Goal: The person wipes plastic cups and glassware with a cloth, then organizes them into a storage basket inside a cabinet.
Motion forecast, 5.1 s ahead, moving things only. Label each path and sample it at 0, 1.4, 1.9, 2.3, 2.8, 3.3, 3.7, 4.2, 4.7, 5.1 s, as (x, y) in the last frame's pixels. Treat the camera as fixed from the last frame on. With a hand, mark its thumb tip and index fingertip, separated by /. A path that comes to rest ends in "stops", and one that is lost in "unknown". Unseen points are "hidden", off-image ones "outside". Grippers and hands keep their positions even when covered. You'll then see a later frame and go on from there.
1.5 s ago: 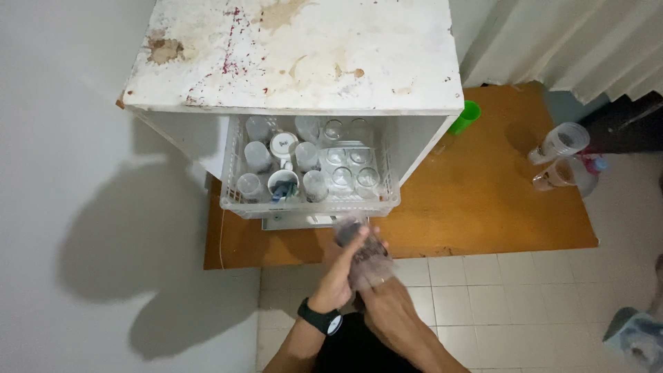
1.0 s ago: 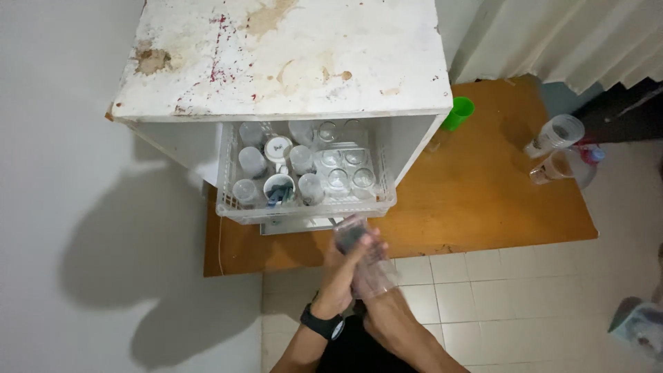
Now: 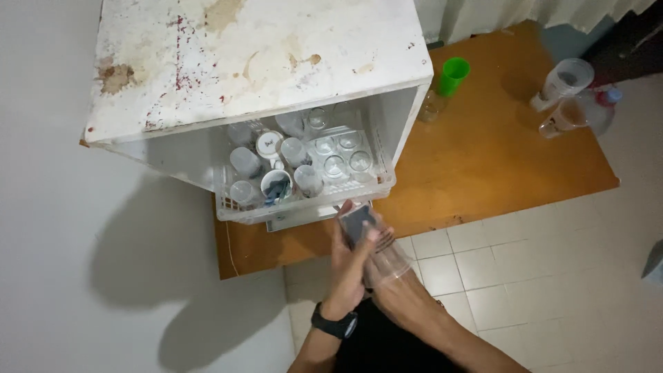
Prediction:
clear plastic cup: (373, 245) (384, 278) (378, 260) (411, 279) (397, 257) (383, 243) (303, 231) (231, 188) (236, 196) (240, 197)
black cloth: (358, 224) (410, 224) (406, 249) (427, 234) (429, 196) stops
left hand: (371, 233)/(352, 204) (370, 247)/(375, 233) (351, 231)/(367, 206) (404, 246)/(420, 242) (399, 235)/(395, 226) (399, 249)/(363, 223) (285, 251)/(250, 220) (215, 215)/(193, 186) (223, 216)/(208, 189) (214, 220)/(203, 197)
right hand: (373, 280)/(357, 245) (395, 220)/(395, 220) (398, 250)/(389, 235) (422, 232)/(419, 215) (424, 201)/(436, 190) (405, 235)/(403, 208) (283, 248)/(290, 204) (212, 201)/(214, 169) (218, 206)/(217, 172) (226, 193)/(226, 174)

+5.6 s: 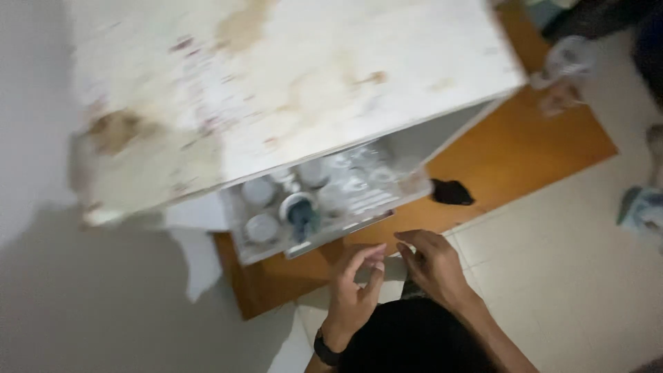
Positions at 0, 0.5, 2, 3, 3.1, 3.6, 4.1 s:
black cloth: (452, 193) (452, 193) (452, 193) (439, 260) (449, 256) (460, 294) (427, 303)
clear plastic cup: (561, 97) (561, 97) (521, 144) (412, 254) (425, 261) (423, 273) (411, 302)
left hand: (379, 264)/(382, 244) (545, 188)/(539, 184) (526, 144)/(503, 140) (417, 265)/(399, 240) (426, 269)/(404, 242) (428, 275)/(421, 255) (399, 310)/(394, 260)
right hand: (402, 247)/(400, 234) (580, 173)/(579, 167) (564, 170)/(562, 161) (455, 284)/(458, 274) (456, 275)/(462, 267) (477, 323)/(483, 314) (436, 319)/(426, 291)

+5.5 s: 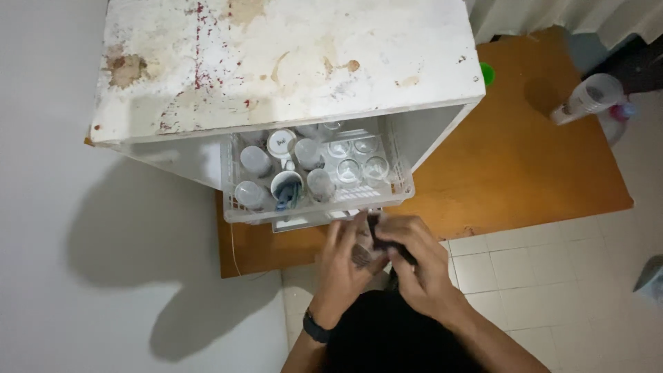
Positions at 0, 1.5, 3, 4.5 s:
black cloth: (385, 238) (397, 237) (415, 226) (387, 232)
clear plastic cup: (367, 243) (381, 251) (394, 267) (391, 241)
left hand: (391, 253)/(364, 209) (361, 237)/(378, 212) (397, 260)/(402, 235) (364, 218)/(364, 198)
right hand: (398, 251)/(385, 234) (405, 226)/(381, 221) (412, 211)/(405, 204) (388, 263)/(379, 242)

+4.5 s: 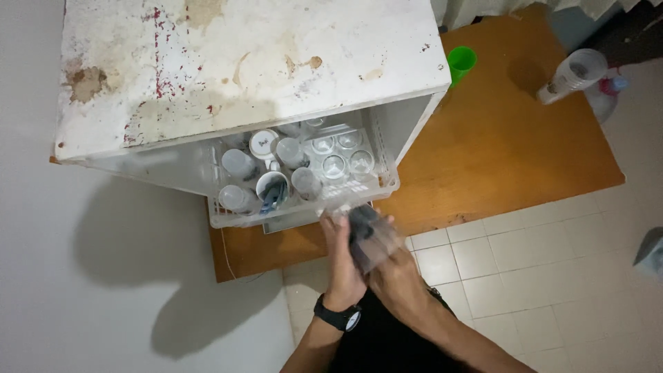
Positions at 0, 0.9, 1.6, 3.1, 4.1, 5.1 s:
black cloth: (364, 230) (352, 235) (375, 250) (380, 247) (392, 266) (392, 223)
clear plastic cup: (371, 238) (355, 246) (369, 250) (375, 242) (351, 232) (389, 280)
left hand: (342, 217)/(343, 197) (339, 216)/(348, 203) (347, 242)/(351, 194) (356, 228)/(364, 193) (340, 215)/(334, 193) (387, 242)/(393, 240)
right hand: (370, 261)/(358, 241) (362, 305)/(343, 251) (402, 320)/(377, 244) (402, 275)/(386, 241) (395, 278)/(382, 254) (402, 223)/(394, 219)

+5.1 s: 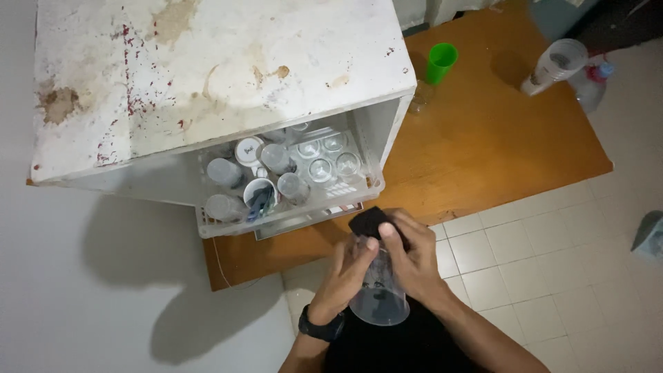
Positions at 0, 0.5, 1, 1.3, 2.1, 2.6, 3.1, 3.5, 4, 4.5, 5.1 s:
black cloth: (375, 225) (360, 239) (386, 221) (414, 222) (385, 218) (365, 249) (390, 219) (399, 221) (379, 209) (381, 224) (378, 244)
clear plastic cup: (377, 282) (363, 261) (389, 274) (391, 274) (389, 268) (368, 256) (388, 274) (385, 277) (379, 253) (371, 253) (367, 249)
left hand: (373, 243)/(380, 241) (332, 226)/(356, 212) (380, 252)/(385, 229) (392, 255)/(388, 233) (389, 261)/(384, 225) (342, 242)/(356, 213) (386, 271)/(394, 237) (380, 264)/(400, 245) (371, 245)/(368, 214) (359, 238)/(358, 211) (333, 241)/(353, 220)
right hand: (385, 224)/(378, 221) (380, 258)/(373, 251) (398, 235)/(385, 223) (414, 224)/(403, 215) (393, 231)/(389, 216) (376, 264)/(369, 254) (396, 219)/(386, 214) (408, 210)/(409, 228) (392, 229)/(382, 197) (388, 247)/(380, 206) (398, 249)/(381, 250)

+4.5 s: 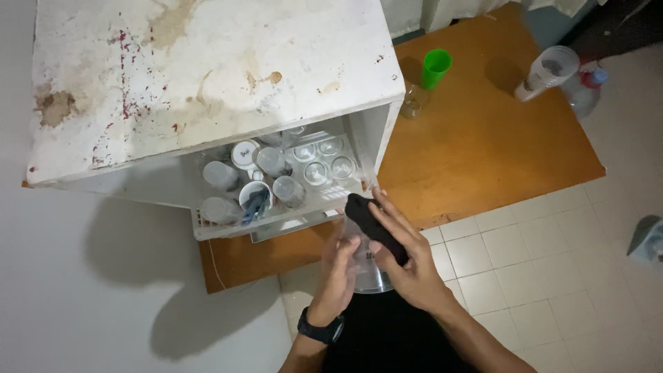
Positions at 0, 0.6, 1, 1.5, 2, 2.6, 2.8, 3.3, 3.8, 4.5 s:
black cloth: (373, 225) (370, 245) (365, 251) (357, 251) (340, 261) (342, 258) (350, 237) (343, 246) (339, 258) (376, 192)
clear plastic cup: (365, 254) (361, 250) (347, 253) (362, 270) (354, 249) (339, 233) (358, 247) (357, 255) (350, 248) (360, 242)
left hand: (352, 239)/(352, 212) (327, 242)/(347, 221) (318, 240)/(342, 219) (335, 250)/(356, 233) (322, 231)/(357, 219) (313, 226)/(348, 212) (328, 233)/(352, 214) (332, 239)/(355, 218) (314, 228)/(353, 216) (346, 235)/(345, 206)
right hand: (380, 248)/(372, 207) (389, 250)/(373, 251) (389, 254)/(371, 254) (380, 256)/(361, 255) (375, 267)/(351, 272) (374, 267)/(350, 270) (378, 248)/(354, 248) (378, 257)/(349, 261) (370, 266)/(348, 274) (378, 225)/(368, 222)

